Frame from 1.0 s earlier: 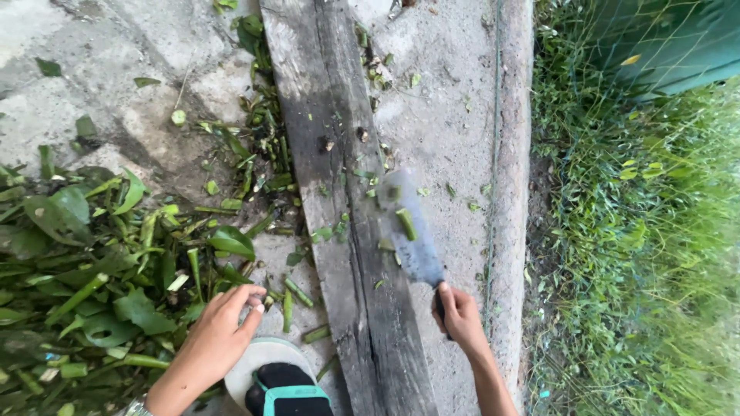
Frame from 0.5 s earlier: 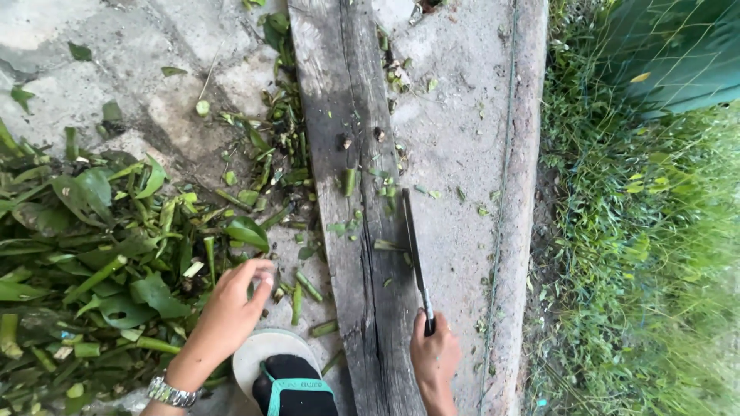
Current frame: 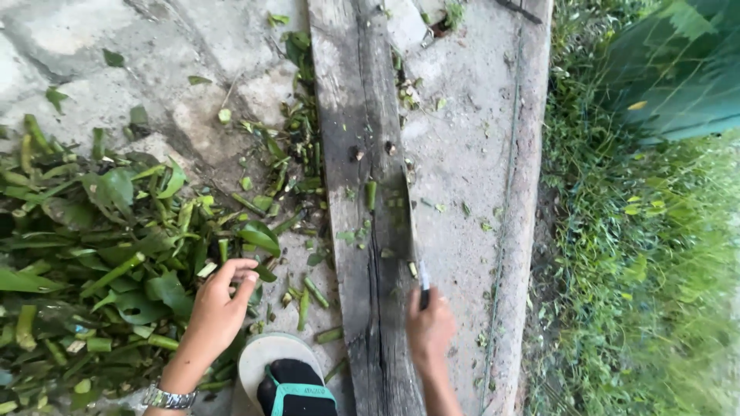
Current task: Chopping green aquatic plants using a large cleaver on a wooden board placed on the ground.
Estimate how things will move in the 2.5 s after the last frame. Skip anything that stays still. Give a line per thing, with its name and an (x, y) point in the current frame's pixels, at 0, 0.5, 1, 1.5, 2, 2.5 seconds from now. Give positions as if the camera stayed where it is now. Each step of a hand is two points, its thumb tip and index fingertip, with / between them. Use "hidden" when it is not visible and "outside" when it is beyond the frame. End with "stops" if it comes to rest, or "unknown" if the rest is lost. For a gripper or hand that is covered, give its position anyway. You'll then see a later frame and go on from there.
large steel cleaver with black handle: (415, 237) (443, 182) (433, 209) (433, 214) (454, 134) (414, 112)
left hand: (253, 276)/(253, 264) (220, 274)/(221, 261) (200, 281)/(202, 265) (201, 276)/(203, 261) (199, 278)/(200, 262) (180, 296)/(179, 279)
right hand: (415, 286)/(425, 294) (458, 231)/(442, 241) (462, 248)/(452, 265) (469, 250)/(463, 268) (460, 170)/(448, 186) (431, 146)/(420, 166)

